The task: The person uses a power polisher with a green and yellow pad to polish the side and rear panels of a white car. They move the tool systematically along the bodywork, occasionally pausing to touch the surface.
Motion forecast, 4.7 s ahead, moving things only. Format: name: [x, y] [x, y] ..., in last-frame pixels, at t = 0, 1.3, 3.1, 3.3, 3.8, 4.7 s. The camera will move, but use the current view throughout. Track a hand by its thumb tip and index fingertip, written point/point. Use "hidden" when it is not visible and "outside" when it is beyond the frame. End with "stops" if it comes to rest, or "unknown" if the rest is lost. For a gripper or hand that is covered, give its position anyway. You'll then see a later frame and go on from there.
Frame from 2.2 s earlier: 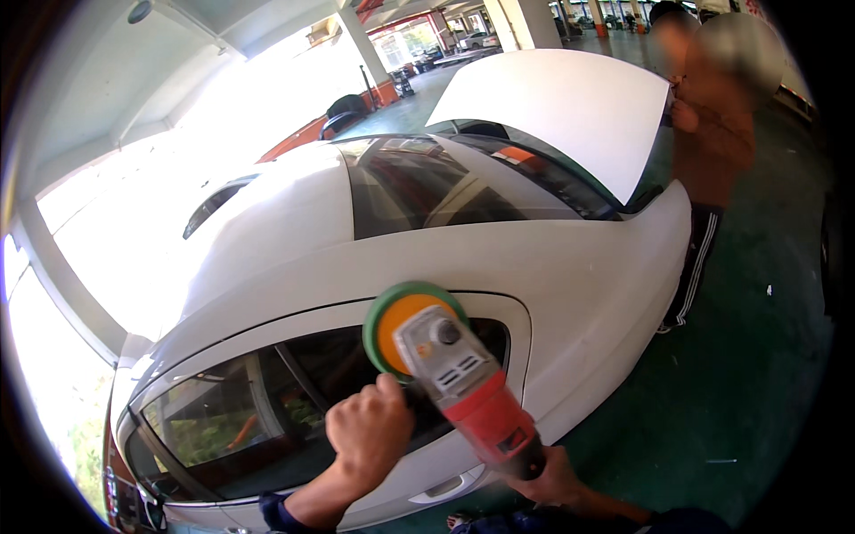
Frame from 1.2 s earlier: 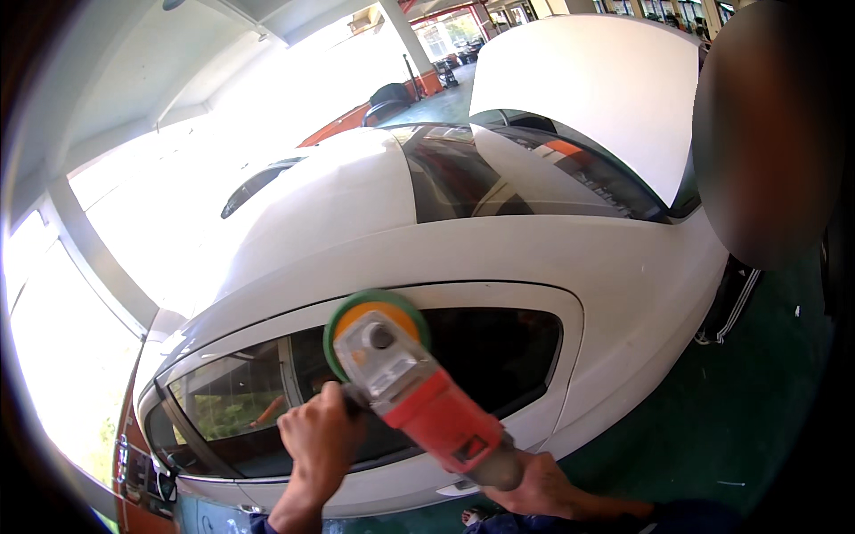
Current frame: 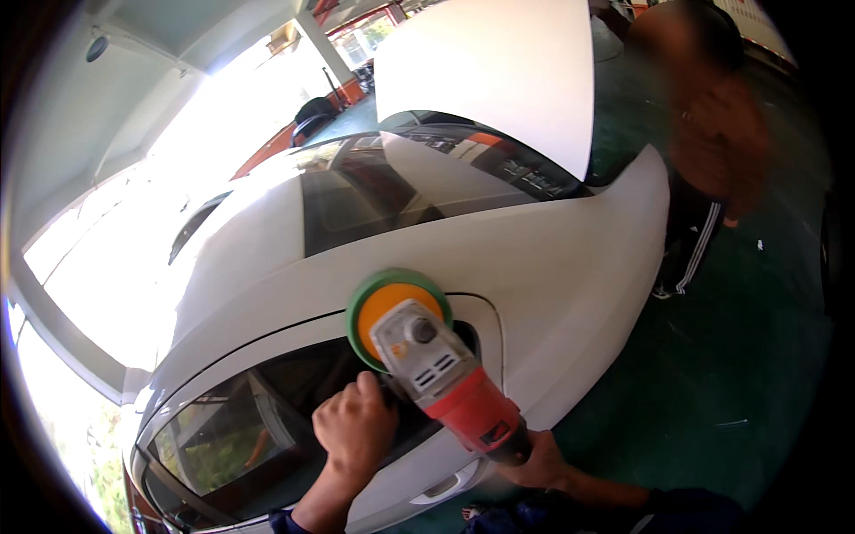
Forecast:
red power polisher with green and yellow pad: [445, 372] [529, 429] [405, 379] [432, 350] [589, 311] [540, 424]
left hand: [379, 397]/[369, 399] [500, 465]/[497, 465] [367, 414]/[348, 419] [386, 388]/[365, 391] [542, 341]/[528, 344] [523, 456]/[508, 456]
right hand: [496, 462]/[501, 447] [555, 476]/[560, 461] [507, 437]/[510, 418] [531, 430]/[538, 413] [630, 420]/[634, 407] [614, 437]/[614, 423]

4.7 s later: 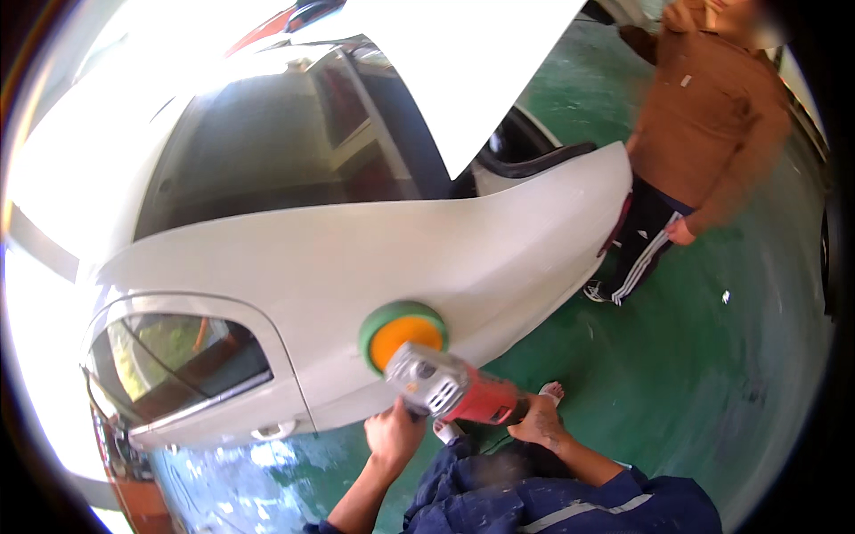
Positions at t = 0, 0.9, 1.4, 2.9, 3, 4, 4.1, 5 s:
red power polisher with green and yellow pad: [441, 383] [376, 417] [489, 350] [360, 415] [363, 424] [555, 319] [530, 337] [479, 315]
left hand: [419, 410]/[406, 406] [364, 438]/[359, 435] [463, 392]/[450, 386] [351, 433]/[343, 432] [358, 439]/[352, 439] [519, 343]/[517, 344] [496, 369]/[492, 365] [458, 344]/[440, 346]
right hand: [506, 415]/[510, 403] [451, 425]/[454, 415] [527, 400]/[530, 385] [434, 420]/[438, 408] [442, 428]/[445, 413] [540, 393]/[547, 376] [526, 404]/[534, 388] [547, 386]/[551, 379]

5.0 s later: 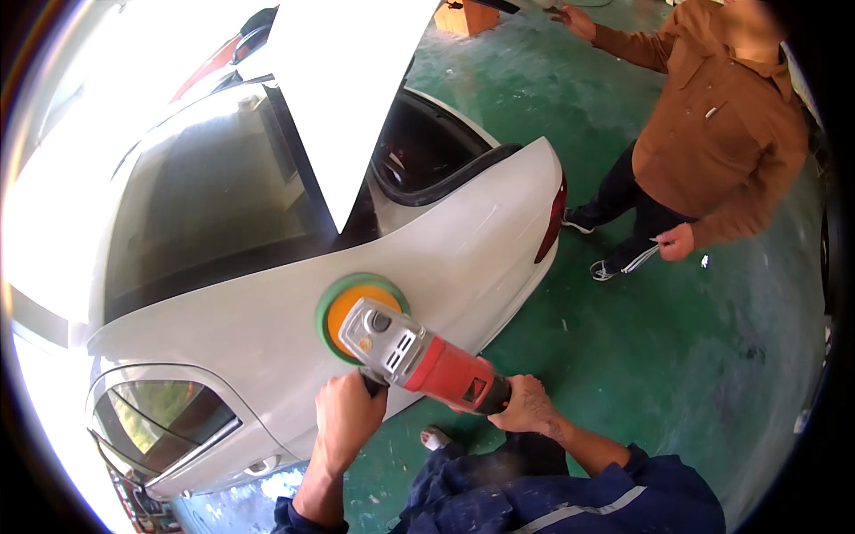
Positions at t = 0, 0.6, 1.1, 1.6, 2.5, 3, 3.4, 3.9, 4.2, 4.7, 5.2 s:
red power polisher with green and yellow pad: [406, 352] [483, 264] [418, 323] [475, 256] [470, 298] [570, 218] [474, 304] [535, 256] [456, 305] [338, 428] [448, 366]
left hand: [383, 386]/[369, 388] [439, 294]/[425, 299] [383, 354]/[372, 360] [429, 290]/[420, 297] [441, 327]/[427, 332] [535, 229]/[525, 230] [447, 336]/[435, 338] [496, 281]/[485, 286] [419, 338]/[412, 341] [326, 457]/[321, 458] [423, 404]/[412, 398]
right hand: [492, 412]/[498, 402] [561, 358]/[570, 350] [512, 394]/[519, 387] [573, 350]/[586, 339] [555, 370]/[560, 363] [607, 320]/[616, 323] [552, 374]/[558, 365] [576, 344]/[585, 337] [523, 385]/[532, 379] [411, 445]/[412, 433] [491, 414]/[498, 403]

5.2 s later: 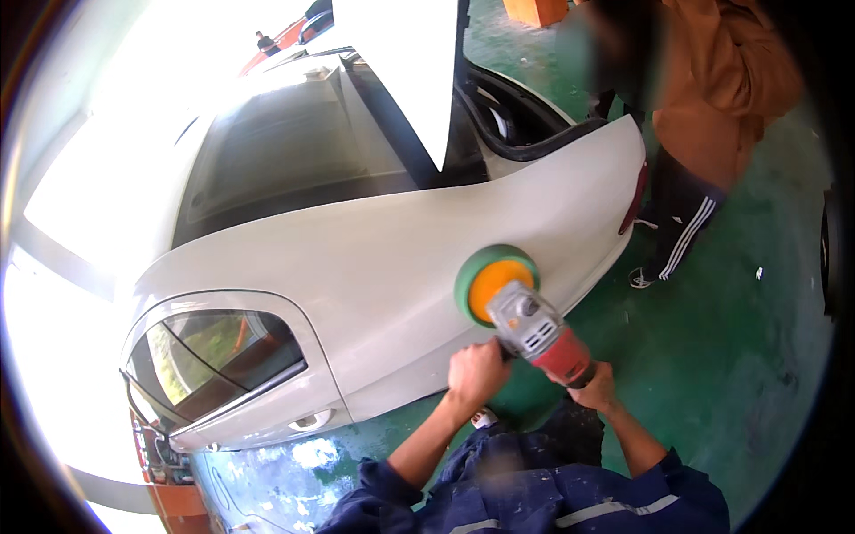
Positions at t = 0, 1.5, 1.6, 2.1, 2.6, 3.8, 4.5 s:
red power polisher with green and yellow pad: [530, 324] [506, 336] [481, 352] [410, 388] [515, 335] [518, 332] [413, 393]
left hand: [504, 359]/[493, 353] [483, 371]/[472, 366] [459, 382]/[447, 377] [402, 409]/[393, 407] [504, 360]/[493, 362] [489, 359]/[485, 359] [403, 420]/[397, 417]
right hand: [562, 381]/[570, 370] [533, 391]/[538, 377] [518, 401]/[523, 383] [503, 433]/[508, 416] [575, 380]/[580, 362] [519, 391]/[525, 383] [468, 416]/[470, 407]

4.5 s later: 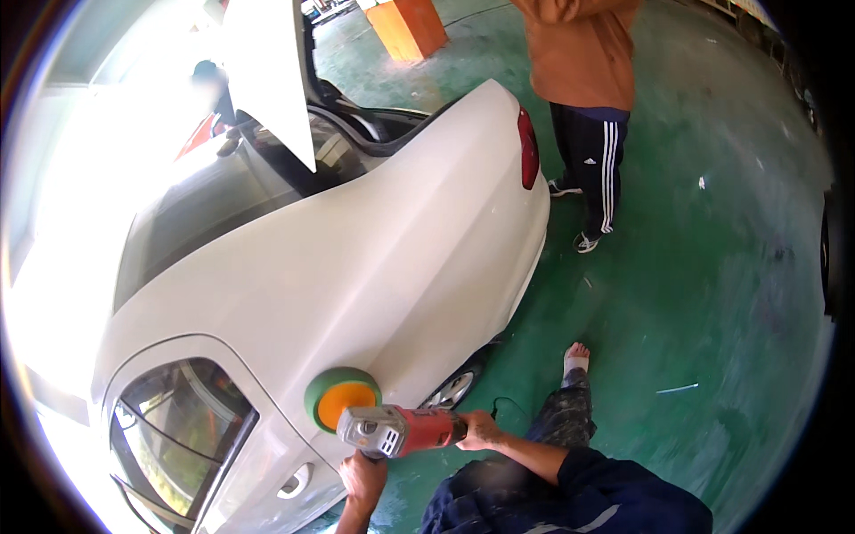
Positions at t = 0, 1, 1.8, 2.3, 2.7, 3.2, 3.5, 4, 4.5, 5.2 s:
red power polisher with green and yellow pad: [381, 427] [530, 263] [420, 416] [488, 334] [481, 356] [433, 428] [488, 348] [548, 251] [476, 387] [524, 332]
left hand: [378, 456]/[371, 456] [537, 294]/[527, 295] [426, 482]/[430, 472] [498, 364]/[499, 360] [480, 391]/[481, 383] [442, 459]/[444, 448] [501, 378]/[501, 375] [551, 273]/[557, 273] [479, 407]/[486, 403] [522, 351]/[525, 352]
right hand: [451, 434]/[449, 424] [541, 327]/[540, 307] [467, 420]/[462, 409] [510, 369]/[511, 361] [493, 391]/[490, 375] [464, 444]/[457, 431] [507, 384]/[499, 378] [533, 334]/[532, 317] [474, 429]/[471, 417] [508, 406]/[510, 390]

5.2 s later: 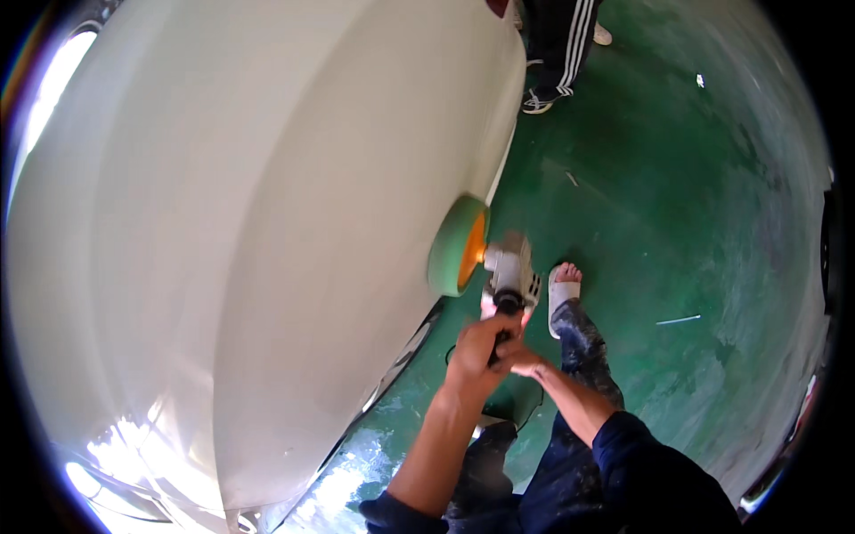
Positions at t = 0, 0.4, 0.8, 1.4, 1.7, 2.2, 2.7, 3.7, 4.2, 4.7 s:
red power polisher with green and yellow pad: [502, 271] [431, 402] [499, 254] [465, 312] [422, 404] [405, 473] [434, 447] [422, 460] [402, 479] [408, 485]
left hand: [511, 327]/[516, 325] [436, 462]/[440, 461] [524, 294]/[522, 303] [482, 368]/[482, 365] [404, 486]/[416, 475] outside outside/[434, 522] outside outside outside
right hand: [487, 371]/[486, 346] [441, 444]/[440, 433] [486, 364]/[480, 341] [463, 406]/[456, 385] [428, 456]/[419, 437] [432, 490]/[424, 469] [502, 394]/[503, 378] [498, 392]/[496, 386] [471, 433]/[462, 429] [468, 448]/[464, 442]

